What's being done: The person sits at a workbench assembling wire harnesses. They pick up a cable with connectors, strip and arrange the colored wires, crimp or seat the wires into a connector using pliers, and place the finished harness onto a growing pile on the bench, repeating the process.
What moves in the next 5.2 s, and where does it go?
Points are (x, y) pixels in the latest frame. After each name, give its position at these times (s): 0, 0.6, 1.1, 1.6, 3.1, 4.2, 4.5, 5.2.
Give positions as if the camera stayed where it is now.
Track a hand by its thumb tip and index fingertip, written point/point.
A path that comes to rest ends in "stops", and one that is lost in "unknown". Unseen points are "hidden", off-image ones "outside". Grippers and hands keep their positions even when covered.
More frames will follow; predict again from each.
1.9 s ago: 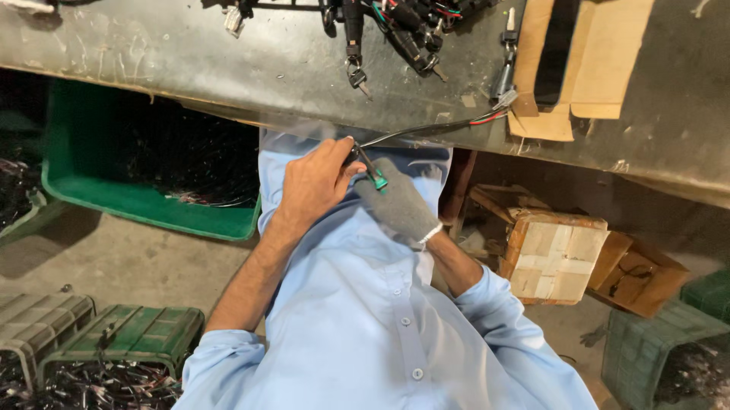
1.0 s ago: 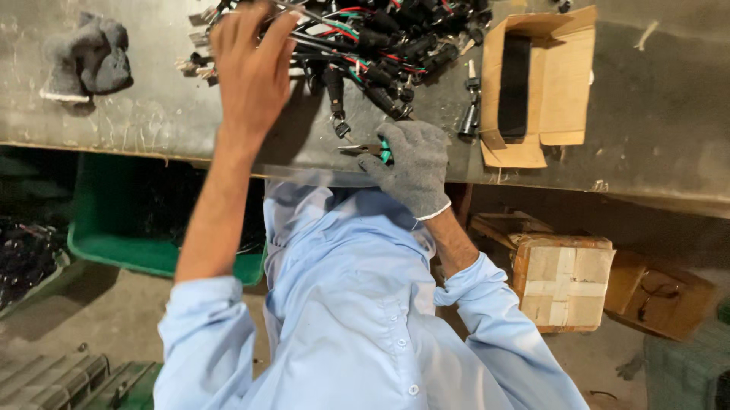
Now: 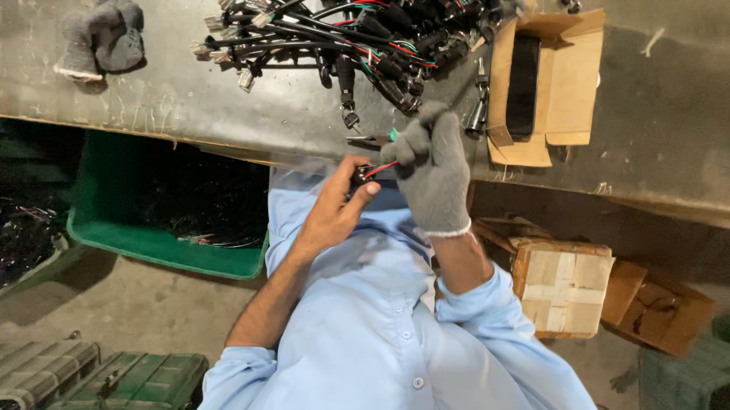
green-handled needle-nose pliers: (390, 140) (390, 140) (390, 140) (390, 140) (390, 140) (392, 211) (381, 212) (381, 226)
black ignition switch wire harness: (439, 123) (364, 189) (344, 193) (352, 172) (453, 186) (403, 156) (416, 159) (400, 158)
left hand: (376, 184)/(372, 169) (360, 193)/(361, 185) (290, 162)/(274, 161) (256, 170)/(261, 142) (371, 216)/(371, 196) (362, 218)/(353, 197) (359, 218)/(357, 207) (362, 213)/(352, 192)
right hand: (451, 115)/(426, 121) (381, 204)/(372, 191) (376, 209)/(373, 199) (375, 198)/(368, 194) (373, 207)/(380, 198) (377, 216)/(380, 210) (371, 220)/(370, 204) (369, 230)/(382, 225)

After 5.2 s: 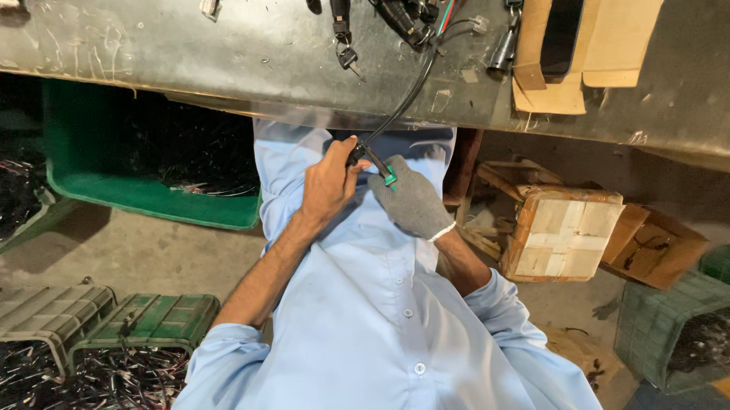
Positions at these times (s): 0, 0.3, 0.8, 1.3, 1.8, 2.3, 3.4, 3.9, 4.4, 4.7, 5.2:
green-handled needle-nose pliers: (388, 177) (382, 173) (386, 167) (382, 168) (401, 88) stops
black ignition switch wire harness: (411, 97) (424, 99) (427, 104) (415, 90) (125, 152) hidden hidden hidden hidden hidden hidden
black ignition switch wire harness: hidden hidden hidden hidden hidden hidden (461, 49) (478, 115) (363, 134) (365, 144) (307, 134)
left hand: (367, 162)/(354, 138) (362, 158)/(350, 134) (358, 160)/(358, 147) (369, 156)/(354, 129) (244, 135)/(189, 125) outside (398, 157)/(387, 76) (355, 119)/(370, 131) (315, 141)/(316, 107) (326, 116)/(309, 112) (208, 109)/(202, 100)
right hand: (374, 181)/(389, 174) (367, 179)/(379, 164) (371, 171)/(378, 157) (368, 174)/(380, 168) (387, 107)/(399, 69) (378, 96)/(402, 56) (461, 64)/(436, 65) (447, 139)/(423, 139) (397, 160)/(389, 147) (385, 160)/(384, 153) (366, 161)/(363, 141)

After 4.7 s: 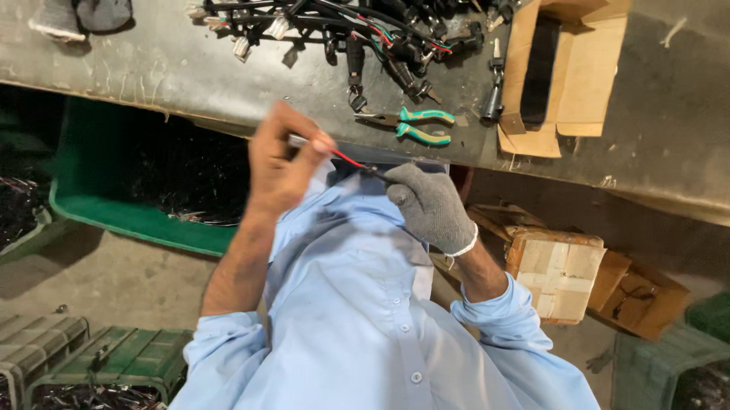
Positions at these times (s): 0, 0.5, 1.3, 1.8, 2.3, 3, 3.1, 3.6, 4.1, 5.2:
green-handled needle-nose pliers: (405, 123) (405, 123) (405, 123) (405, 123) (405, 123) (383, 187) (370, 191) (372, 187) (372, 198) (373, 186)
black ignition switch wire harness: (371, 171) (322, 158) (435, 141) (425, 143) (424, 136) (399, 132) (399, 134) (406, 141) (397, 130) (410, 133)
left hand: (339, 144)/(325, 141) (244, 130)/(238, 123) (365, 197)/(365, 179) (371, 196)/(371, 175) (365, 196)/(366, 172) (355, 195)/(341, 170) (352, 193)/(341, 173) (349, 189)/(347, 182) (354, 189)/(337, 167) (346, 179)/(347, 172)
right hand: (388, 187)/(386, 181) (370, 187)/(369, 169) (366, 196)/(378, 175) (375, 191)/(382, 177) (370, 183)/(375, 177) (365, 192)/(373, 179) (355, 197)/(361, 180) (361, 196)/(358, 182) (357, 211)/(365, 202) (358, 195)/(364, 177)

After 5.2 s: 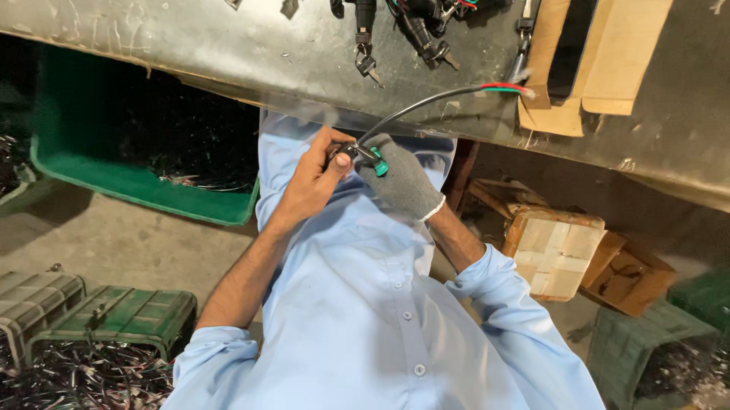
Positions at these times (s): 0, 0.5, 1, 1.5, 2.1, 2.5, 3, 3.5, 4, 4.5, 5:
green-handled needle-nose pliers: (378, 162) (378, 167) (389, 128) (406, 90) (412, 92) stops
black ignition switch wire harness: (422, 104) (413, 99) (184, 128) hidden hidden hidden hidden hidden hidden hidden hidden
black ignition switch wire harness: hidden hidden hidden hidden outside (449, 54) (480, 103) (377, 153) (380, 151) (435, 102) (462, 117)
left hand: (348, 153)/(350, 145) (363, 155)/(347, 128) (258, 129)/(221, 125) (316, 23)/(317, 9) (342, 2)/outside (404, 159)/(386, 83) (373, 137)/(368, 138) (328, 134)/(319, 117) (343, 129)/(324, 122) (370, 159)/(377, 153) (372, 164)/(367, 142)
right hand: (360, 170)/(368, 150) (364, 176)/(378, 168) (379, 138)/(382, 114) (378, 101)/(404, 67) (457, 75)/(483, 22) (453, 66)/(433, 56) (442, 129)/(430, 131) (403, 168)/(397, 154) (384, 174)/(385, 148) (404, 130)/(395, 133) (380, 160)/(385, 141)

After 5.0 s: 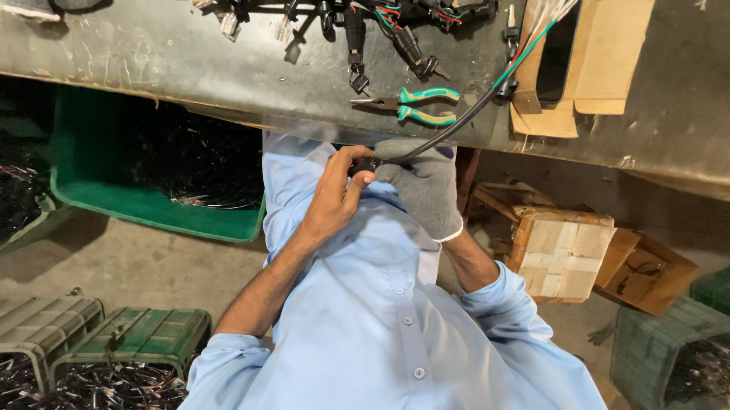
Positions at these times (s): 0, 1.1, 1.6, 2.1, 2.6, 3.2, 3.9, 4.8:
green-handled needle-nose pliers: (406, 105) (406, 105) (404, 108) (372, 173) (377, 173) (374, 182) (364, 170) (381, 173)
black ignition switch wire harness: (456, 125) (438, 116) (399, 88) (401, 101) (402, 106) (389, 103) (391, 94) (408, 110)
left hand: (373, 174)/(367, 154) (370, 181)/(373, 157) (357, 159)/(346, 127) (356, 174)/(346, 155) (349, 171)/(351, 164) (350, 169)/(339, 146) (346, 164)/(329, 136) (356, 177)/(354, 161)
right hand: (380, 170)/(384, 152) (378, 169)/(382, 166) (391, 143)/(416, 101) (359, 180)/(364, 157) (364, 180)/(365, 161) (357, 189)/(378, 185) (349, 174)/(360, 163) (366, 178)/(372, 156)

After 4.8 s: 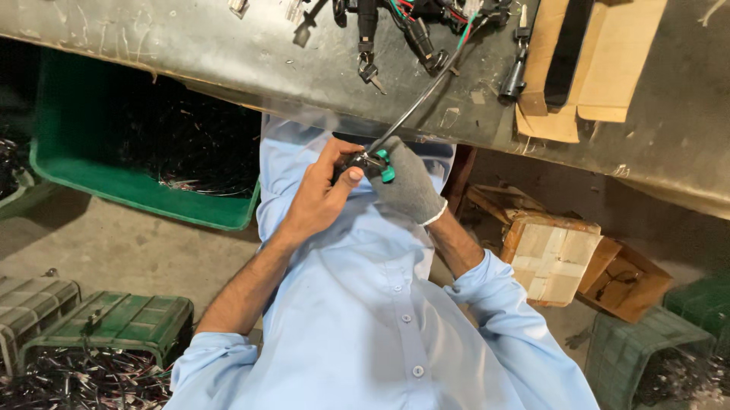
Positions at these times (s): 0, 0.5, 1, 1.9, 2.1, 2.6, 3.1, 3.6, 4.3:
green-handled needle-nose pliers: (383, 166) (384, 170) (410, 92) stops
black ignition switch wire harness: (416, 104) (410, 94) (122, 156) hidden hidden hidden hidden hidden hidden
black ignition switch wire harness: hidden hidden hidden (374, 43) (406, 118) (383, 156) (374, 126) (418, 127) (475, 148)
left hand: (360, 168)/(358, 153) (368, 156)/(350, 140) (235, 128)/(182, 118) (394, 73)/(420, 59) (381, 125)/(389, 106) (348, 127)/(327, 117) (333, 113)/(343, 99) (352, 151)/(346, 88) (360, 158)/(367, 145)
right hand: (368, 171)/(376, 149) (366, 175)/(382, 163) (386, 111)/(410, 71) (453, 104)/(489, 82) (426, 129)/(426, 115) (393, 166)/(393, 160) (372, 179)/(382, 141) (396, 147)/(389, 155) (400, 159)/(396, 154)

